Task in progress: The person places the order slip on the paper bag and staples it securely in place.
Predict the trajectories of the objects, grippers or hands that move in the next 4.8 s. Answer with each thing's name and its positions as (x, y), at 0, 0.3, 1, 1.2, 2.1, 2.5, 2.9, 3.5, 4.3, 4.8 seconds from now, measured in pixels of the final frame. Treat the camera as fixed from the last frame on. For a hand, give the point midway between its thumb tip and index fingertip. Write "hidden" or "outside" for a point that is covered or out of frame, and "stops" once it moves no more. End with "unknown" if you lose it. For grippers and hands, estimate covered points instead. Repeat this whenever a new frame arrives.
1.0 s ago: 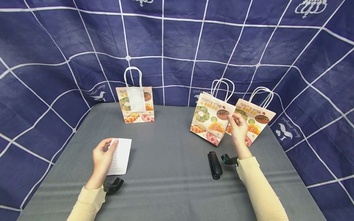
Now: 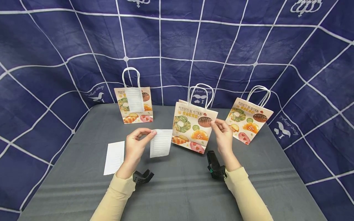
pastry-print paper bag: (192, 127) (189, 132) (179, 143) (177, 144) (179, 148) stops
white order slip: (161, 143) (166, 142) (173, 142) (175, 143) (178, 146) stops
left hand: (150, 133) (156, 132) (164, 132) (167, 133) (170, 136) (163, 135) (169, 136) stops
right hand: (212, 122) (206, 126) (196, 134) (194, 137) (189, 139) (189, 139) (189, 140) (189, 140) (203, 137) (212, 146)

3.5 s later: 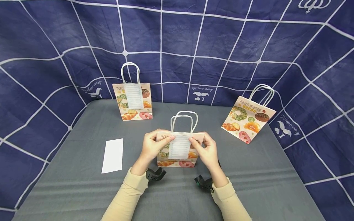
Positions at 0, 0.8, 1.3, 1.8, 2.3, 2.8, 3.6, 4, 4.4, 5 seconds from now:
black stapler: (213, 164) (213, 164) (213, 164) (214, 163) (214, 163) (214, 164) (215, 163) (216, 157) (213, 147) (199, 139)
right hand: (190, 140) (204, 137) (213, 146) (213, 150) (210, 153) (209, 156) (210, 150) (212, 143) (212, 131) (196, 123)

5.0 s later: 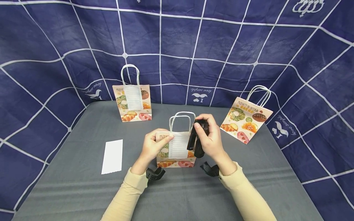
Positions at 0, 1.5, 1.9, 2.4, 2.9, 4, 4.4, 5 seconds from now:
black stapler: (198, 138) (183, 126) stops
left hand: (169, 136) (169, 136) (169, 136) (169, 136) (170, 137) (175, 135) stops
right hand: (195, 122) (180, 110) (178, 109) (176, 108) (176, 109) (192, 113) (182, 134) (182, 136)

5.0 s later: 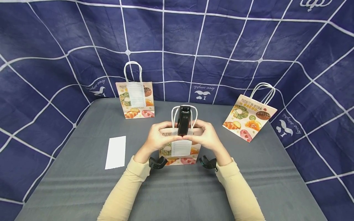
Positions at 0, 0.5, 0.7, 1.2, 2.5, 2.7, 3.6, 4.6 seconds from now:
pastry-print paper bag: (180, 147) (180, 148) (179, 149) (179, 148) (178, 148) (178, 148) (178, 147) (175, 127)
white order slip: (181, 144) (181, 146) (181, 146) (180, 145) (180, 143) (180, 143) (180, 142) (176, 123)
black stapler: (184, 121) (184, 122) (184, 124) (184, 121) (189, 107) (189, 108) (216, 114) (215, 132)
left hand: (177, 133) (177, 135) (177, 136) (177, 133) (170, 124) (163, 130) (157, 138) (155, 124)
right hand: (184, 134) (184, 136) (184, 137) (183, 132) (189, 115) (190, 116) (218, 121) (217, 139)

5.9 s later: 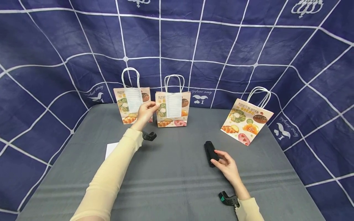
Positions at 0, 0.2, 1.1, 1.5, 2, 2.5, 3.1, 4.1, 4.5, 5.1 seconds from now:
left hand: (156, 105) (156, 104) (151, 106) (142, 114) (127, 127) (115, 139) (110, 148) (110, 152) (110, 152) (102, 152)
right hand: (213, 159) (213, 159) (211, 160) (210, 161) (225, 150) (243, 137) (264, 126) (267, 122) (265, 123) (263, 122)

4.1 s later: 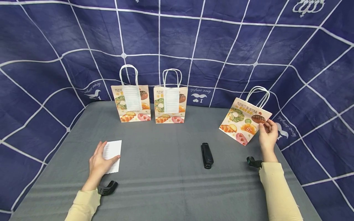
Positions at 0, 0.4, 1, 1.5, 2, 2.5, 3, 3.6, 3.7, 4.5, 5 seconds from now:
pastry-print paper bag: (245, 121) (244, 121) (242, 120) (234, 120) (226, 120) (218, 120) (206, 124) (191, 132) (189, 133) (175, 143) (173, 146)
white order slip: (112, 157) (111, 156) (109, 157) (111, 157) (112, 162) (114, 160) (125, 163) (152, 156) (156, 155) (168, 153) (172, 148)
left hand: (107, 150) (107, 150) (99, 151) (100, 149) (103, 146) (109, 139) (122, 133) (141, 131) (145, 132) (158, 136) (161, 137)
right hand: (265, 122) (264, 123) (262, 122) (254, 121) (247, 119) (238, 117) (226, 119) (211, 124) (207, 125) (193, 133) (190, 137)

